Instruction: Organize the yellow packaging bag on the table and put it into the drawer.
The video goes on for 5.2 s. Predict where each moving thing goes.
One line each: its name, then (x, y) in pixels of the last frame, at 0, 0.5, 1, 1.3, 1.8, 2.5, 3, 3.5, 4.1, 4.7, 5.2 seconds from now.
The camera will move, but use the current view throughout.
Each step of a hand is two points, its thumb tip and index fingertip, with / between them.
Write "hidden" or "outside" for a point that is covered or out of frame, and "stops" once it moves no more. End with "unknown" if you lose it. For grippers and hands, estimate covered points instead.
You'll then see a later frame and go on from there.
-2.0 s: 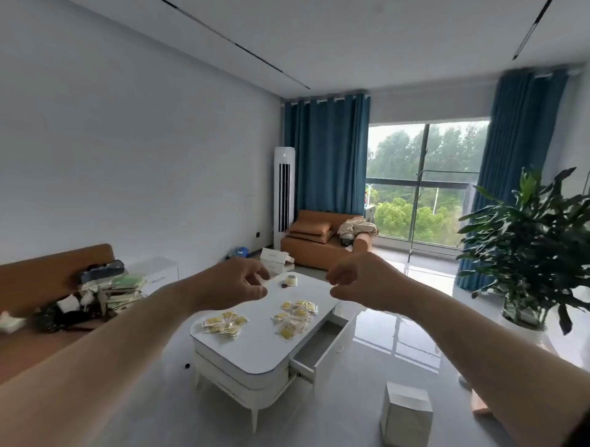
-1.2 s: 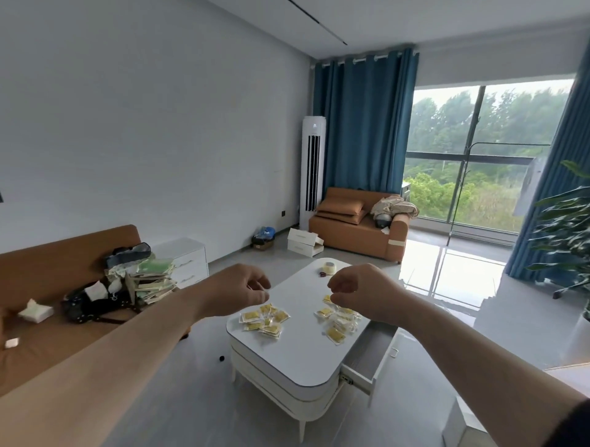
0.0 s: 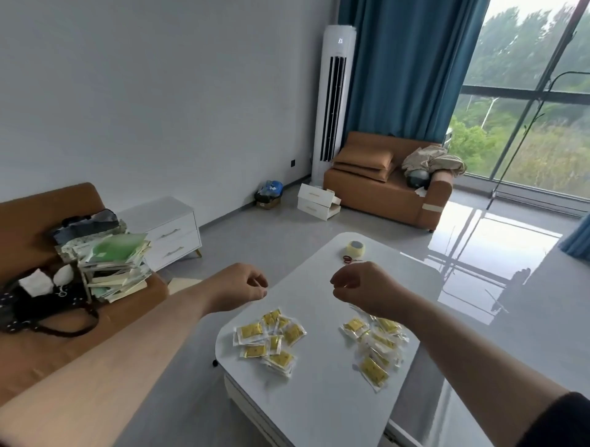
bunch of yellow packets: (251, 330) (251, 330) (251, 330) (251, 330) (255, 326) (240, 323) (248, 331) (250, 331) (249, 332) (247, 324) (242, 296)
bunch of yellow packets: (275, 345) (275, 345) (275, 345) (275, 345) (275, 344) (275, 346) (292, 341) (294, 338) (294, 338) (290, 319) (292, 291)
left hand: (267, 291)/(268, 283) (249, 253)/(251, 254) (252, 296)/(254, 296) (255, 315)/(257, 317) (259, 330)/(259, 319) (244, 323)/(245, 315) (247, 333)/(247, 327) (248, 331)/(249, 323) (247, 334)/(247, 329) (249, 323)/(249, 318) (244, 292)/(244, 294)
right hand: (334, 292)/(329, 285) (289, 260)/(289, 258) (286, 309)/(286, 308) (280, 328)/(280, 326) (278, 332)/(277, 329) (269, 341)/(273, 337) (292, 338)/(293, 338) (295, 332)/(292, 331) (294, 334)/(288, 322) (289, 320)/(293, 314) (288, 292)/(290, 289)

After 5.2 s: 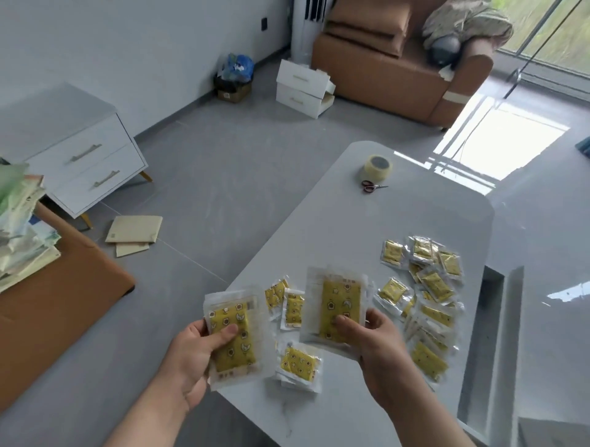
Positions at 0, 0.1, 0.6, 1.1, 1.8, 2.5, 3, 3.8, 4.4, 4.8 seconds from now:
bunch of yellow packets: (234, 337) (235, 340) outside hidden hidden outside outside outside outside (523, 339)
bunch of yellow packets: (338, 311) (353, 313) outside hidden hidden outside outside outside outside (509, 300)
left hand: (238, 334)/(237, 323) (239, 334)/(241, 320) outside/(398, 412) unknown
right hand: (336, 326)/(337, 314) (349, 330)/(351, 316) outside unknown

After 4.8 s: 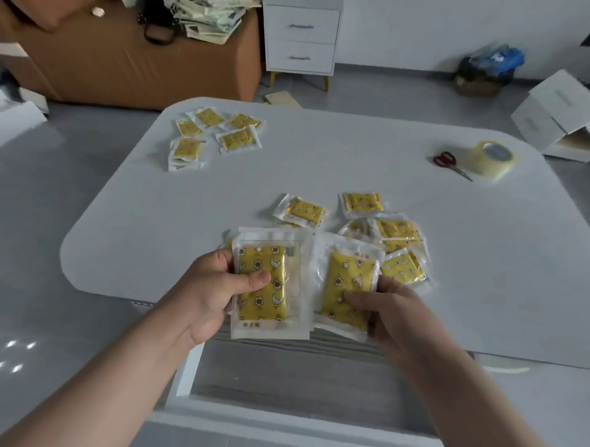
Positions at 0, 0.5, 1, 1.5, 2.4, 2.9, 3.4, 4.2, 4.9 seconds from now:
bunch of yellow packets: (265, 283) (242, 291) (190, 336) (231, 367) (233, 334) (228, 346) (227, 346) (223, 344) (225, 341)
bunch of yellow packets: (347, 288) (310, 294) (272, 313) (287, 365) (273, 337) (269, 347) (269, 349) (261, 344) (262, 344)
left hand: (271, 283)/(269, 264) (242, 292)/(246, 274) (195, 338)/(199, 320) (239, 365)/(232, 357) (220, 326)/(212, 298) (229, 361)/(240, 328) (224, 367)/(233, 331) (235, 358)/(235, 333) (234, 355)/(231, 332)
right hand: (342, 302)/(337, 284) (304, 304)/(301, 285) (271, 324)/(265, 308) (289, 377)/(282, 370) (270, 344)/(280, 334) (271, 362)/(273, 328) (265, 379)/(268, 340) (256, 353)/(261, 324) (255, 351)/(262, 322)

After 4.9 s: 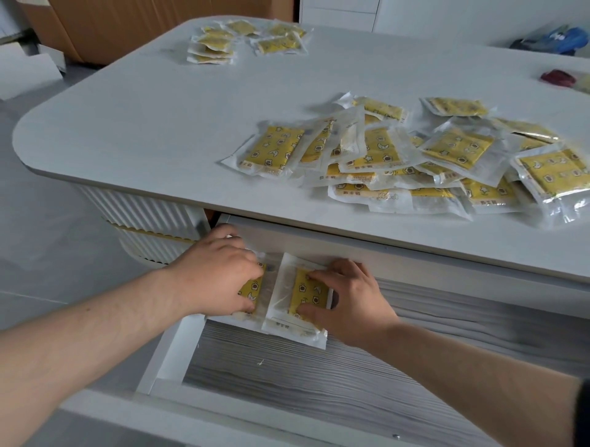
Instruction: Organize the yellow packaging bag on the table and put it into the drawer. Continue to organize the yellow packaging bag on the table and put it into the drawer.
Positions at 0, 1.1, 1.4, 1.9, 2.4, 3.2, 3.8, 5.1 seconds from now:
bunch of yellow packets: (250, 288) hidden hidden (243, 273) (243, 273) (243, 273) hidden hidden
left hand: (264, 307)/(259, 279) (337, 314)/(349, 288) (335, 311)/(342, 281) (413, 233)/(434, 190) unknown
right hand: (298, 303)/(306, 267) (463, 334)/(461, 317) (431, 317)/(437, 299) (575, 224)/(544, 199) unknown

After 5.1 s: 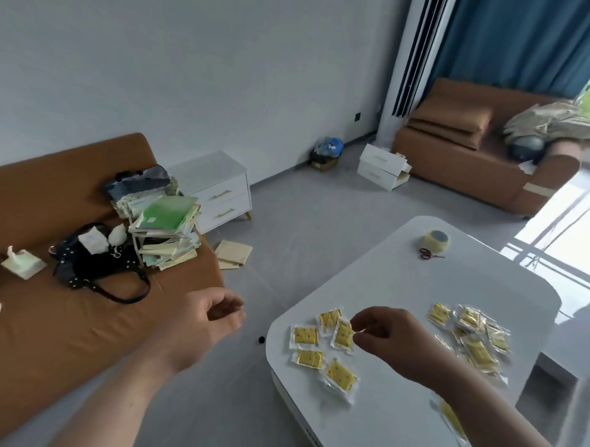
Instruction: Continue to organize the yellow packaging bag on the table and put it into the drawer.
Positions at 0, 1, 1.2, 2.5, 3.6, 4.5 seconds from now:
bunch of yellow packets: (305, 335) (305, 335) (305, 335) (305, 323) (328, 320) (318, 298)
bunch of yellow packets: (341, 375) (341, 375) (341, 375) (349, 368) (345, 333) (358, 315)
left hand: (243, 316)/(247, 306) (321, 286)/(325, 282) (321, 311)/(324, 309) (307, 323)/(308, 319) (332, 317)/(326, 314) (320, 295)/(323, 294)
right hand: (355, 338)/(351, 331) (348, 314)/(349, 312) (344, 333)/(346, 330) (349, 372)/(358, 367) (340, 329)/(349, 336) (354, 317)/(358, 315)

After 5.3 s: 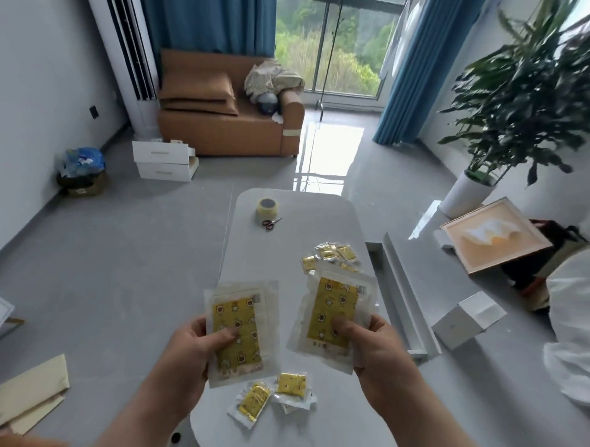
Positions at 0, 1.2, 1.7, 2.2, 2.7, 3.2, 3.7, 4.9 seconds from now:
bunch of yellow packets: (238, 333) outside outside outside outside outside outside (463, 186)
bunch of yellow packets: (334, 313) outside outside outside outside outside outside (473, 154)
left hand: (238, 337)/(243, 323) outside outside outside outside outside outside (465, 188)/(458, 184)
right hand: (334, 324)/(331, 310) outside outside outside outside outside outside (477, 156)/(472, 156)

